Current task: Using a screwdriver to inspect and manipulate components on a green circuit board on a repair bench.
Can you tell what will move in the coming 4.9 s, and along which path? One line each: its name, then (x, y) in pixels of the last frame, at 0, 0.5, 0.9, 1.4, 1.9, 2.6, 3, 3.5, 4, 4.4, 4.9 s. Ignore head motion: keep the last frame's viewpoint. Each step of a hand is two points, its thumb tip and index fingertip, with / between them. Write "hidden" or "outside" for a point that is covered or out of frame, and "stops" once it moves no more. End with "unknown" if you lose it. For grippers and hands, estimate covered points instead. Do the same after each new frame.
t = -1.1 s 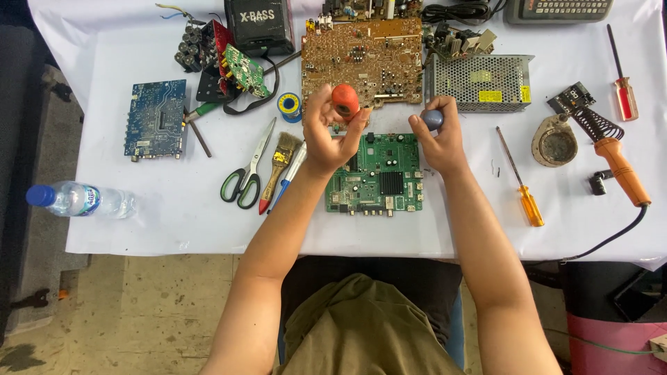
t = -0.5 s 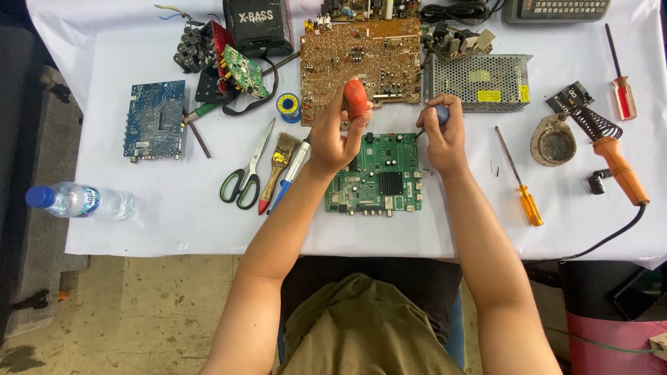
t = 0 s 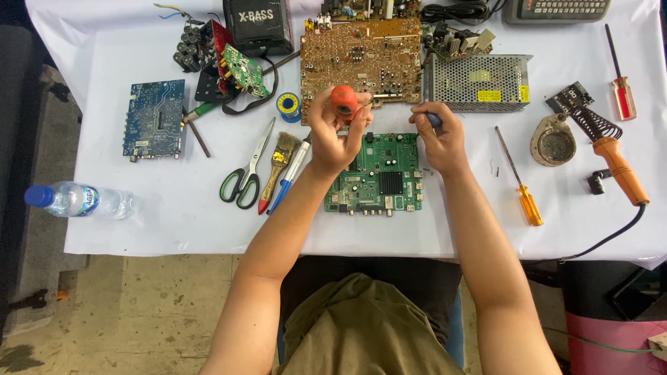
red-handled screwdriver: (344, 104) (354, 106) (358, 106) (359, 105) (348, 106) (353, 105) (353, 104) (308, 115) (306, 180) (303, 178) (318, 201)
blue-handled screwdriver: (431, 121) (427, 118) (426, 120) (432, 118) (431, 118) (429, 117) (427, 117) (448, 119) (401, 187) (366, 235) (397, 258)
green circuit board with black heatsink: (373, 174) (373, 174) (373, 174) (373, 174) (373, 174) (373, 174) (373, 174) (373, 174) (375, 180) (375, 195) (374, 216)
left hand: (363, 112)/(332, 88) (369, 122)/(341, 99) (364, 121)/(346, 99) (376, 117)/(355, 87) (363, 119)/(341, 87) (363, 121)/(343, 85) (363, 118)/(345, 83) (318, 133)/(306, 104) (315, 184)/(305, 175) (310, 184)/(304, 171) (327, 211)/(317, 200)
right hand: (418, 113)/(415, 110) (422, 115)/(416, 108) (428, 113)/(418, 107) (418, 115)/(426, 110) (422, 113)/(422, 108) (422, 114)/(420, 108) (417, 114)/(421, 107) (436, 112)/(440, 112) (338, 217)/(355, 187) (362, 244)/(370, 232) (384, 263)/(385, 255)

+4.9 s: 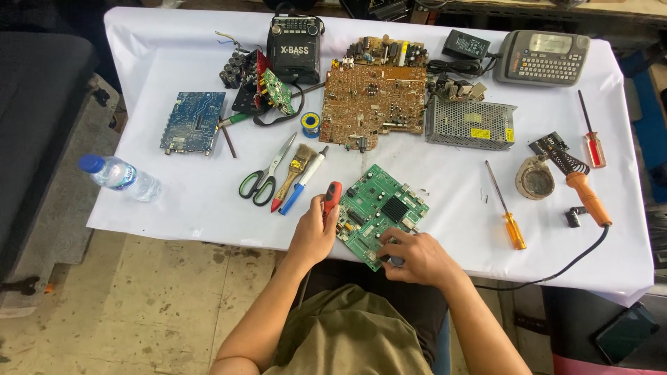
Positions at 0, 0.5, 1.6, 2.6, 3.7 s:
blue-handled screwdriver: (395, 260) (423, 229) (429, 225) (414, 245) (412, 193)
green circuit board with black heatsink: (379, 216) (373, 200) (370, 206) stops
left hand: (339, 208)/(330, 200) (336, 222)/(329, 213) (335, 198)/(326, 189) (334, 221)/(326, 210) (333, 221)/(326, 211)
right hand: (383, 264)/(384, 257) (415, 226)/(406, 223) (411, 222)/(417, 208) (386, 250)/(404, 202) (404, 190)/(407, 184)

